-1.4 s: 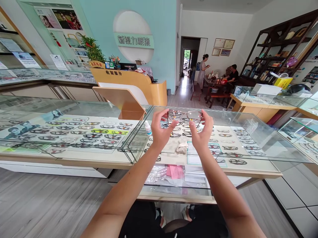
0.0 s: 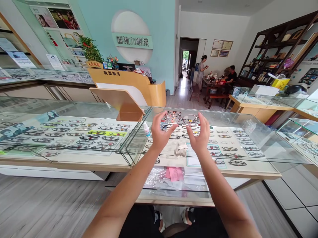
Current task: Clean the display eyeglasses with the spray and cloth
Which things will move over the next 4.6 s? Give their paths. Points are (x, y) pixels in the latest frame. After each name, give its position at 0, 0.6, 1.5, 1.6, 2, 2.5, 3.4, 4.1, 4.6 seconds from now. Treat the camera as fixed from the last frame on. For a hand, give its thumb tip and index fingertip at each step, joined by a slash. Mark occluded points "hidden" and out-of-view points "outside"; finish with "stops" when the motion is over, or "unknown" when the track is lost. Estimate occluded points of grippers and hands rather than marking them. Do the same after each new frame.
thin-rimmed eyeglasses: (181, 119) (179, 126) (179, 129) (178, 128) (177, 131) (178, 135) (181, 128) (190, 118) (191, 114)
left hand: (178, 124)/(167, 111) (174, 133)/(165, 123) (176, 134)/(168, 123) (176, 134)/(168, 122) (174, 132)/(166, 121) (176, 138)/(174, 126) (182, 134)/(182, 134) (189, 120)/(185, 121) (193, 115)/(191, 112)
right hand: (188, 127)/(198, 112) (194, 127)/(192, 121) (194, 126)/(187, 125) (194, 126)/(187, 125) (191, 126)/(183, 128) (183, 136)/(179, 139) (184, 130)/(182, 130) (205, 131)/(203, 132) (209, 137)/(210, 140)

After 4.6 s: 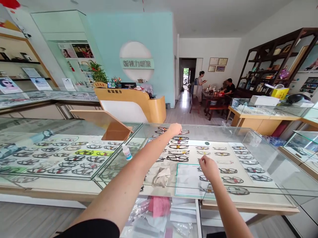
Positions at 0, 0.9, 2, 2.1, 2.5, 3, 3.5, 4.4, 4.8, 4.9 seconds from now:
left hand: (184, 132)/(182, 130) (167, 138)/(167, 139) (154, 158)/(155, 159) (154, 156)/(155, 157) (156, 152)/(157, 153) (156, 158)/(157, 157) (156, 159)/(158, 158) (156, 158)/(156, 159) (157, 159)/(157, 160) (158, 161)/(158, 162)
right hand: (201, 160)/(202, 164) (202, 160)/(205, 168) (198, 162)/(201, 171) (192, 160)/(195, 169) (165, 155)/(166, 156) (160, 163)/(162, 162) (160, 164)/(162, 162) (176, 155)/(179, 150) (164, 160)/(166, 159) (162, 162)/(164, 158)

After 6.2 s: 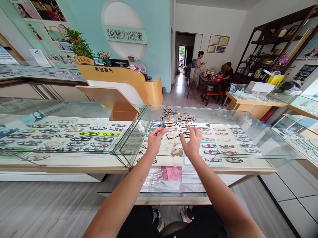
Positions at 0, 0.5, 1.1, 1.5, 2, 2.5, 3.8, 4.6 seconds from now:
black-framed eyeglasses: (174, 134) (177, 133) (181, 132) (182, 130) (178, 134) (174, 138) (183, 136) (185, 137)
small white spray bottle: (142, 130) (142, 130) (141, 129) (147, 129) (161, 138) (166, 139) (151, 130) (143, 130)
left hand: (167, 129)/(166, 130) (176, 137)/(175, 136) (148, 129)/(139, 126) (153, 129)/(151, 130) (156, 126)/(164, 140) (167, 131)/(169, 140) (156, 130)/(155, 130) (148, 131)/(144, 129)
right hand: (182, 134)/(184, 128) (175, 139)/(173, 134) (180, 137)/(176, 134) (181, 136)/(177, 134) (178, 138)/(172, 137) (175, 141)/(168, 141) (183, 136)/(176, 134) (186, 137)/(179, 136)

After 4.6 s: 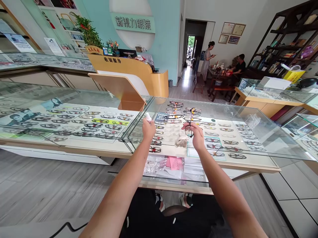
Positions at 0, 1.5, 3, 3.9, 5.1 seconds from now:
black-framed eyeglasses: (190, 128) (191, 128) (183, 128) (179, 130) (181, 133)
beige cleaning cloth: (181, 142) (180, 133) (174, 125) (177, 131) (177, 133)
left hand: (153, 121)/(150, 119) (184, 135)/(181, 127) (163, 116)/(177, 120) (178, 126)/(177, 128) (180, 129)/(179, 128)
right hand: (191, 128)/(184, 127) (195, 130)/(189, 135) (184, 130)/(179, 132) (179, 134)/(177, 139) (183, 134)/(180, 140)

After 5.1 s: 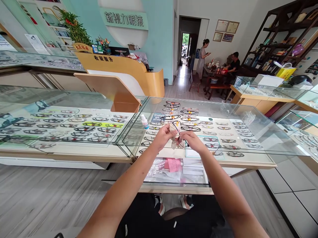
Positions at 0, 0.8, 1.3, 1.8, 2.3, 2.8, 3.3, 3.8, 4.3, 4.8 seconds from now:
black-framed eyeglasses: (178, 135) (177, 135) (177, 134) (177, 133) (185, 130) (181, 129) (181, 128) (179, 128) (180, 128) (183, 129)
left hand: (178, 131)/(176, 130) (175, 127)/(175, 130) (177, 130)/(177, 129) (171, 123)/(175, 128) (175, 127)/(180, 129) (180, 131)/(182, 131) (182, 134)/(183, 134) (179, 130)/(180, 135) (181, 132)/(181, 131) (183, 137)/(185, 133)
right hand: (181, 136)/(178, 143) (178, 136)/(176, 141) (178, 134)/(176, 141) (177, 134)/(174, 140) (186, 126)/(180, 129) (182, 128)/(177, 130) (182, 128)/(178, 133) (180, 129)/(180, 141) (181, 128)/(177, 137) (183, 126)/(177, 128)

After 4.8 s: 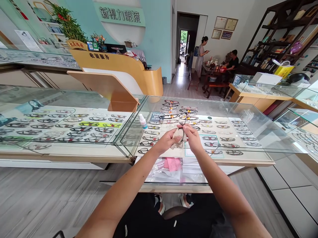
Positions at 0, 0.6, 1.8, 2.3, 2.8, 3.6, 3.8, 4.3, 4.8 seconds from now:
black-framed eyeglasses: (182, 129) (182, 130) (192, 130) (192, 131) (194, 80) (197, 67) (195, 68) (192, 75) (190, 77)
beige cleaning cloth: (177, 137) (177, 138) (177, 146) stops
left hand: (182, 136)/(184, 133) (181, 134)/(183, 132) (178, 130)/(175, 117) (188, 135)/(181, 118) (190, 87)/(168, 66) (179, 82)/(154, 52) (176, 83)/(152, 49) (176, 88)/(152, 61) (178, 90)/(151, 63)
right hand: (183, 126)/(176, 128) (182, 126)/(176, 131) (195, 125)/(192, 131) (201, 121)/(193, 133) (214, 96)/(224, 76) (218, 87)/(231, 59) (214, 88)/(231, 58) (210, 93)/(236, 65) (207, 94)/(227, 72)

